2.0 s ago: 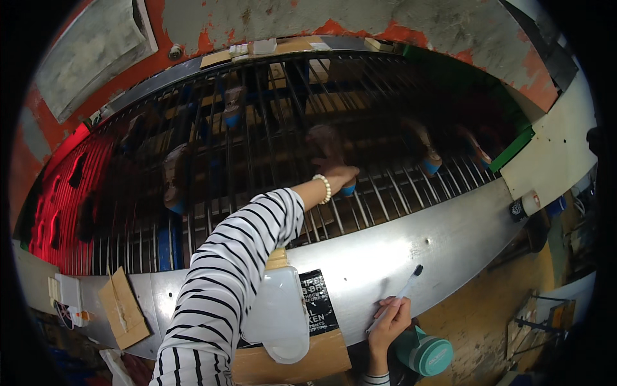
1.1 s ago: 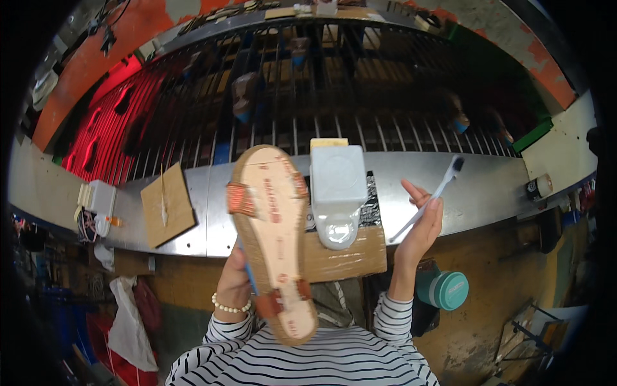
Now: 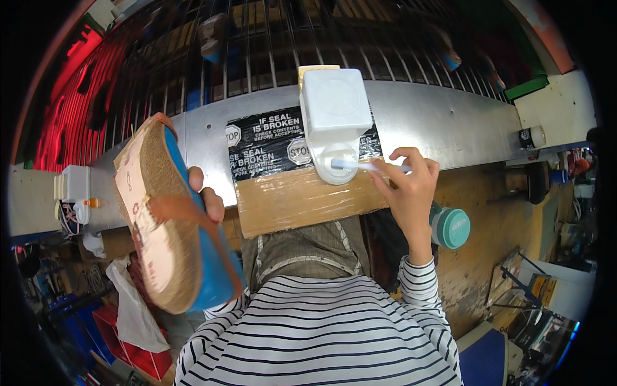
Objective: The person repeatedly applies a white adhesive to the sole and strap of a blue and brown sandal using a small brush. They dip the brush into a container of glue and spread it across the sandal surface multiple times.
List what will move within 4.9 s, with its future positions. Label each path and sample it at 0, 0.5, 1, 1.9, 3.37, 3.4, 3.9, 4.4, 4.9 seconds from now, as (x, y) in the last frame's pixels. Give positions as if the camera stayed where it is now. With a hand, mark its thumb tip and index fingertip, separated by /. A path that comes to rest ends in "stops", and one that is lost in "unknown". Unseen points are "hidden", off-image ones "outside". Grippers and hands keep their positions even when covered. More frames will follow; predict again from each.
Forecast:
pale blue toothbrush with black bristles: (370, 166) (377, 171) (357, 211) (397, 126) (386, 210) (386, 212) (377, 241) (381, 233) (371, 229)
brown strapped sandal on blue last: (174, 214) (125, 233) (259, 176) (318, 199) (309, 211) (308, 212) (296, 201) (290, 199) (214, 173)
left hand: (151, 205)/(186, 150) (110, 222)/(130, 203) (227, 234)/(255, 153) (301, 331)/(298, 165) (274, 264)/(302, 160) (272, 256)/(300, 157) (254, 195)/(280, 110) (206, 121)/(224, 64) (98, 229)/(102, 134)
right hand: (376, 173)/(380, 164) (382, 176)/(389, 168) (345, 220)/(370, 161) (396, 149)/(421, 112) (379, 203)/(402, 146) (377, 207)/(400, 148) (371, 246)/(392, 187) (370, 222)/(392, 169) (367, 236)/(382, 196)

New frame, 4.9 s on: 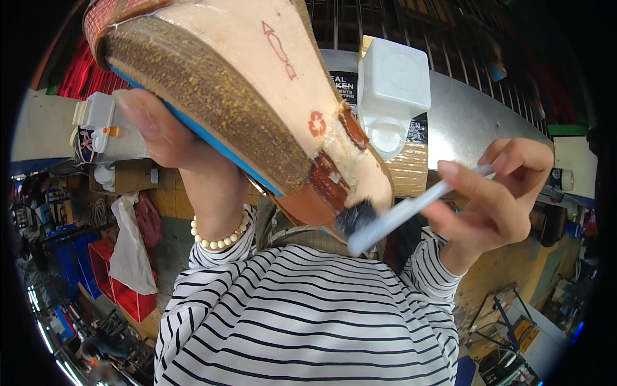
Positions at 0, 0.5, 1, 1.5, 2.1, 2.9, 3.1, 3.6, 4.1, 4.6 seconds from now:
pale blue toothbrush with black bristles: (413, 207) (402, 218) (404, 229) (398, 203) (414, 155) (483, 128) (516, 109) (507, 182) (467, 203) (494, 165)
brown strapped sandal on blue last: (255, 106) (249, 110) (273, 127) (293, 135) (110, 96) (380, 136) (410, 153) (406, 162) (369, 136) (397, 143)
left hand: (107, 137)/(139, 48) (121, 104)/(157, 12) (188, 98)/(195, 12) (219, 79)/(205, 9) (146, 74)/(111, 36) (310, 183)/(262, 9) (367, 224)/(325, 20) (342, 223)/(286, 15) (328, 145)/outside (368, 168)/(320, 3)
right hand: (404, 214)/(436, 172) (390, 224)/(420, 178) (384, 230)/(407, 181) (389, 210)/(402, 171) (421, 160)/(432, 157) (484, 149)/(524, 118) (516, 135)/(554, 116) (499, 186)/(544, 134) (475, 194)/(503, 143) (485, 173)/(520, 126)

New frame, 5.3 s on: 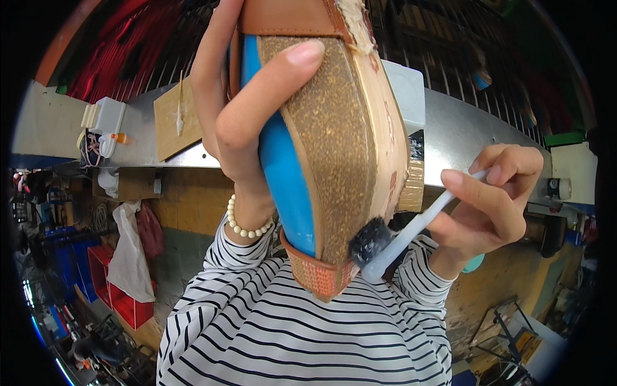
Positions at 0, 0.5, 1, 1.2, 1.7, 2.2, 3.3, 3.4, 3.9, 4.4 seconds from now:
pale blue toothbrush with black bristles: (416, 226) (398, 190) (400, 211) (422, 168) (407, 166) (429, 200) (382, 235) (386, 206) (409, 191) (402, 189)
brown strapped sandal on blue last: (328, 135) (309, 123) (321, 132) (284, 126) (168, 111) (292, 101) (291, 128) (292, 130) (305, 141) (344, 136)
left hand: (342, 75)/(282, 46) (309, 78)/(272, 37) (330, 88)/(280, 39) (292, 95)/(242, 57) (187, 117)/(157, 98) (318, 100)/(227, 44) (288, 83)/(235, 49) (287, 80)/(237, 47) (293, 75)/(249, 45) (348, 114)/(331, 103)
right hand: (405, 223)/(446, 174) (391, 198)/(424, 155) (394, 210)/(427, 169) (413, 182)/(433, 159) (414, 176)/(427, 172) (417, 201)/(437, 178) (377, 227)/(417, 188) (378, 221)/(415, 181) (407, 206)/(427, 171) (414, 166)/(444, 135)

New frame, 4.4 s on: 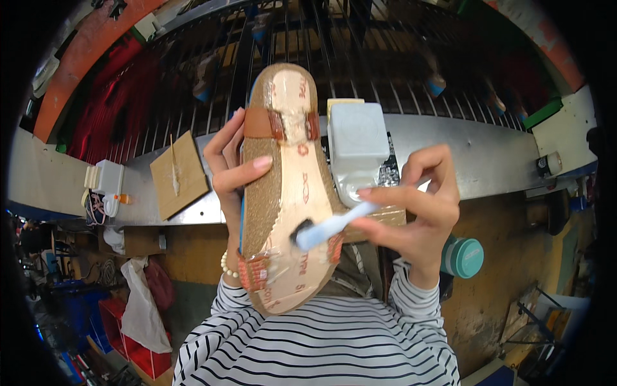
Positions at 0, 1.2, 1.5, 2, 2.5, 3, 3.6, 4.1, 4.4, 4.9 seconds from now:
pale blue toothbrush with black bristles: (342, 221) (461, 99) (430, 80) (499, 92) (393, 189) (390, 190) (380, 205) (388, 166) (415, 138) (416, 220)
brown strapped sandal on blue last: (286, 188) (347, 55) stops
brown strapped sandal on blue last: (430, 75) (430, 75) (426, 67) (382, 83) (231, 213) (185, 221) (289, 193) (324, 207) (336, 219) (340, 220)
left hand: (291, 167)/(269, 165) (335, 54)/(355, 61) (321, 51)/(342, 52) (295, 89)/(331, 77) (218, 193)/(245, 154) (180, 200)/(187, 201) (256, 234)/(281, 169) (308, 288)/(313, 203) (321, 305)/(324, 205) (321, 303)/(315, 194)
right hand: (353, 199)/(371, 167) (442, 96)/(447, 100) (422, 85)/(434, 80) (480, 78)/(437, 75) (401, 192)/(398, 181) (396, 196)/(402, 185) (375, 216)/(399, 169) (395, 184)/(420, 146) (420, 161)/(444, 131) (406, 232)/(432, 169)

